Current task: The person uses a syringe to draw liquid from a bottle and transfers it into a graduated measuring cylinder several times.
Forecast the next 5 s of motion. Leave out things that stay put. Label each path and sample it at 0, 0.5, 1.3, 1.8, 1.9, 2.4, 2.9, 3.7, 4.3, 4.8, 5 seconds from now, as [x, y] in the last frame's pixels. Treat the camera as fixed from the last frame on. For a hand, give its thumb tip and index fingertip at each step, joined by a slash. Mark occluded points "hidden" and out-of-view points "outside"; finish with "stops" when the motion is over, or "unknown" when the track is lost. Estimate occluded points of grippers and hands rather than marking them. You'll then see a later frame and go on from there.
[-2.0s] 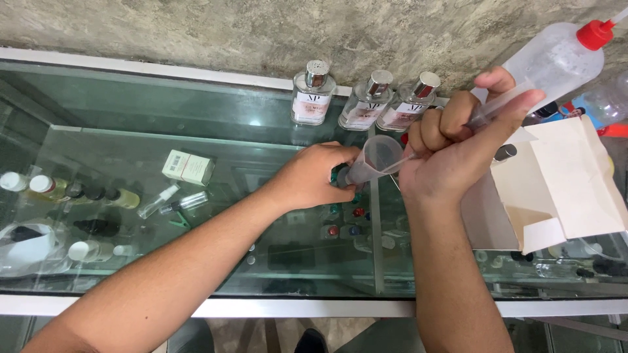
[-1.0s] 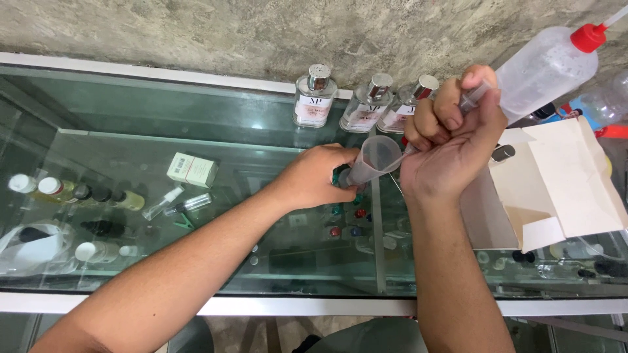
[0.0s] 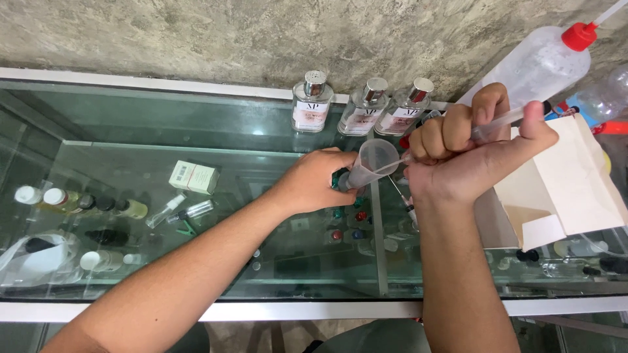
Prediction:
clear plastic syringe with long needle: [469, 135] [447, 123] [460, 125] [472, 124] [469, 124] [456, 129] [445, 114] [464, 123] [467, 131] [489, 123] [480, 114]
left hand: [353, 196]/[363, 179] [354, 198]/[365, 177] [356, 197]/[363, 181] [348, 198]/[360, 187] [349, 197]/[360, 188] [366, 195]/[353, 185] [367, 196]/[351, 188] [368, 194]/[354, 188] [366, 194]/[364, 184] [365, 195]/[354, 187] [365, 195]/[357, 187]
right hand: [526, 107]/[475, 124] [479, 104]/[455, 113] [516, 95]/[459, 116] [557, 94]/[471, 137] [543, 93]/[471, 138] [497, 101]/[467, 127] [482, 95]/[463, 90] [531, 95]/[478, 66] [517, 105]/[470, 135] [551, 108]/[527, 105] [534, 92]/[506, 90]

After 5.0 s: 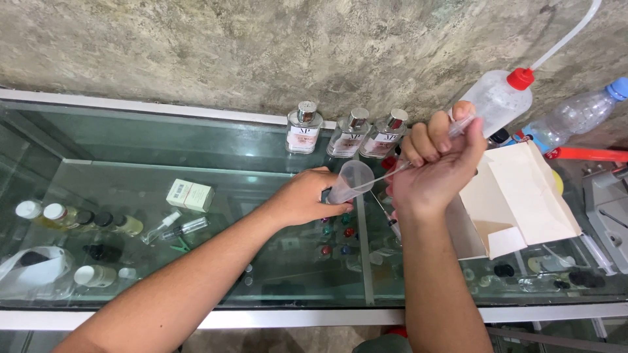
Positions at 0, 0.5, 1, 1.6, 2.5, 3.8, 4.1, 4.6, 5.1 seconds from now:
clear plastic syringe with long needle: [442, 139] [418, 152] [433, 155] [420, 140] [430, 152] [408, 133] [411, 142] [412, 144] [419, 150]
right hand: [480, 122]/[460, 120] [466, 133]/[421, 132] [478, 132]/[440, 150] [450, 122]/[433, 122] [483, 129]/[441, 138] [426, 125]/[407, 134] [435, 131]/[414, 135] [446, 121]/[422, 113] [465, 126]/[422, 142]

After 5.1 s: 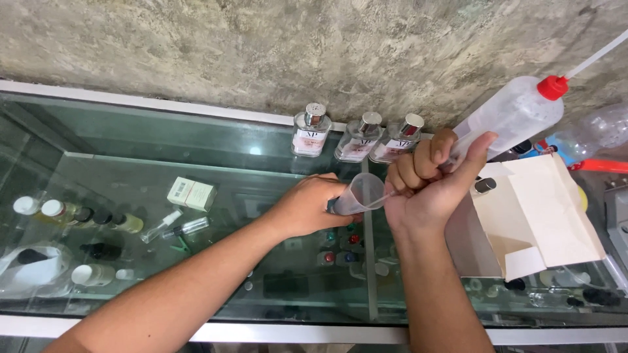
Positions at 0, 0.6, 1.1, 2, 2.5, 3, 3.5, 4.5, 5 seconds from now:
clear plastic syringe with long needle: [436, 167] [447, 168] [444, 167] [469, 153] [510, 270] [441, 339] [391, 296] [461, 328] [448, 280]
translucent graduated measuring cylinder: [353, 197] [355, 196] [355, 196] [345, 195] [351, 212] stops
left hand: [359, 218]/[343, 214] [355, 220]/[355, 211] [358, 218]/[344, 216] [347, 218]/[358, 188] [333, 242]/[319, 167] [446, 288]/[463, 319] [394, 256]/[408, 298] [489, 249]/[499, 294] [469, 244]/[473, 283]
right hand: [491, 144]/[440, 157] [504, 147]/[451, 177] [490, 145]/[452, 172] [534, 162]/[514, 139] [505, 327]/[503, 336] outside outside outside [433, 318]/[436, 318]

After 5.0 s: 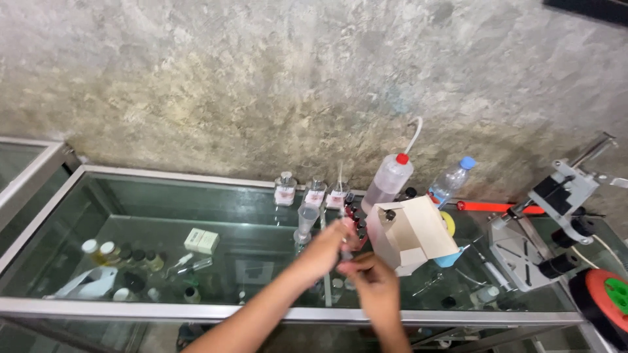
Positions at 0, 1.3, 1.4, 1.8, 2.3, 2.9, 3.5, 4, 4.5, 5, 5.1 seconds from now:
clear plastic syringe with long needle: [345, 243] [348, 257] [362, 257] [324, 254] stops
left hand: [348, 220]/[354, 241] [347, 250]/[362, 257] [330, 256]/[336, 250] [309, 242]/[301, 231] [309, 237]/[295, 233] [306, 239]/[296, 230] [306, 238]/[301, 228] [306, 239]/[302, 231] stops
right hand: [343, 268]/[345, 268] [348, 285]/[350, 285] [359, 285]/[364, 287] [329, 268]/[334, 267] [322, 271]/[329, 262] stops

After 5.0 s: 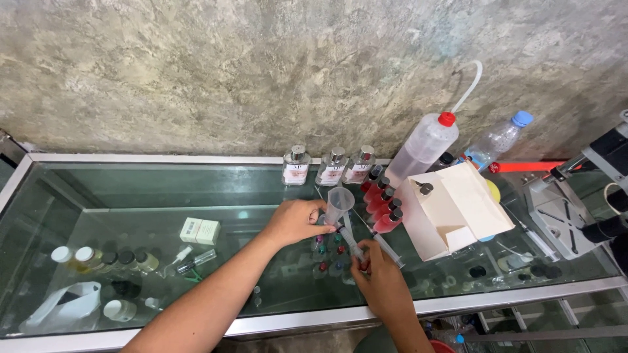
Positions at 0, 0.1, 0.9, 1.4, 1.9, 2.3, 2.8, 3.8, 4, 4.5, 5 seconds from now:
clear plastic syringe with long needle: [351, 243] [351, 243] [351, 242] [351, 242] [352, 242] [351, 243] [352, 243] [353, 244] [352, 244] [357, 247] [414, 144]
left hand: [333, 230]/[325, 219] [333, 231]/[326, 220] [334, 230]/[327, 218] [333, 229]/[326, 220] [335, 230]/[325, 222] [335, 230]/[325, 221] [335, 231]/[325, 219] [335, 231]/[329, 221] [335, 231]/[328, 222] [334, 228]/[329, 217] [335, 224]/[335, 210]
right hand: [353, 265]/[358, 247] [353, 266]/[358, 248] [353, 265]/[358, 247] [352, 266]/[358, 249] [354, 265]/[358, 248] [353, 265]/[358, 248] [353, 265]/[358, 247] [354, 266]/[358, 249] [355, 267]/[358, 249] [359, 268]/[362, 253] [453, 133]/[447, 133]

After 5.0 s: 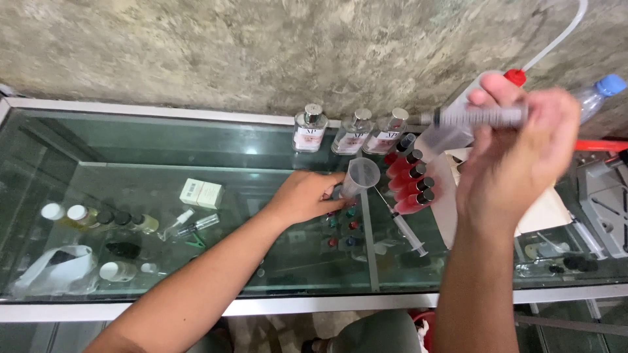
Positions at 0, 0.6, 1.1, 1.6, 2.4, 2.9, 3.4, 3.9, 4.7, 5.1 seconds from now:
clear plastic syringe with long needle: [476, 117] [433, 123] [407, 130] [410, 129] [415, 130] [409, 132] [423, 137] [421, 139] [414, 131] [421, 134]
left hand: [350, 203]/[351, 187] [351, 204]/[340, 194] [350, 201]/[350, 187] [350, 198]/[337, 193] [351, 199]/[337, 193] [352, 202]/[338, 200] [353, 203]/[331, 199] [343, 202]/[345, 193] stops
right hand: [548, 105]/[531, 103] [456, 111]/[434, 97] [430, 118]/[415, 141] [446, 123]/[406, 115] [445, 119]/[423, 120] [441, 110]/[418, 110] [469, 117]/[421, 135] [450, 116]/[428, 139] [439, 110]/[425, 108] [459, 116]/[427, 116]

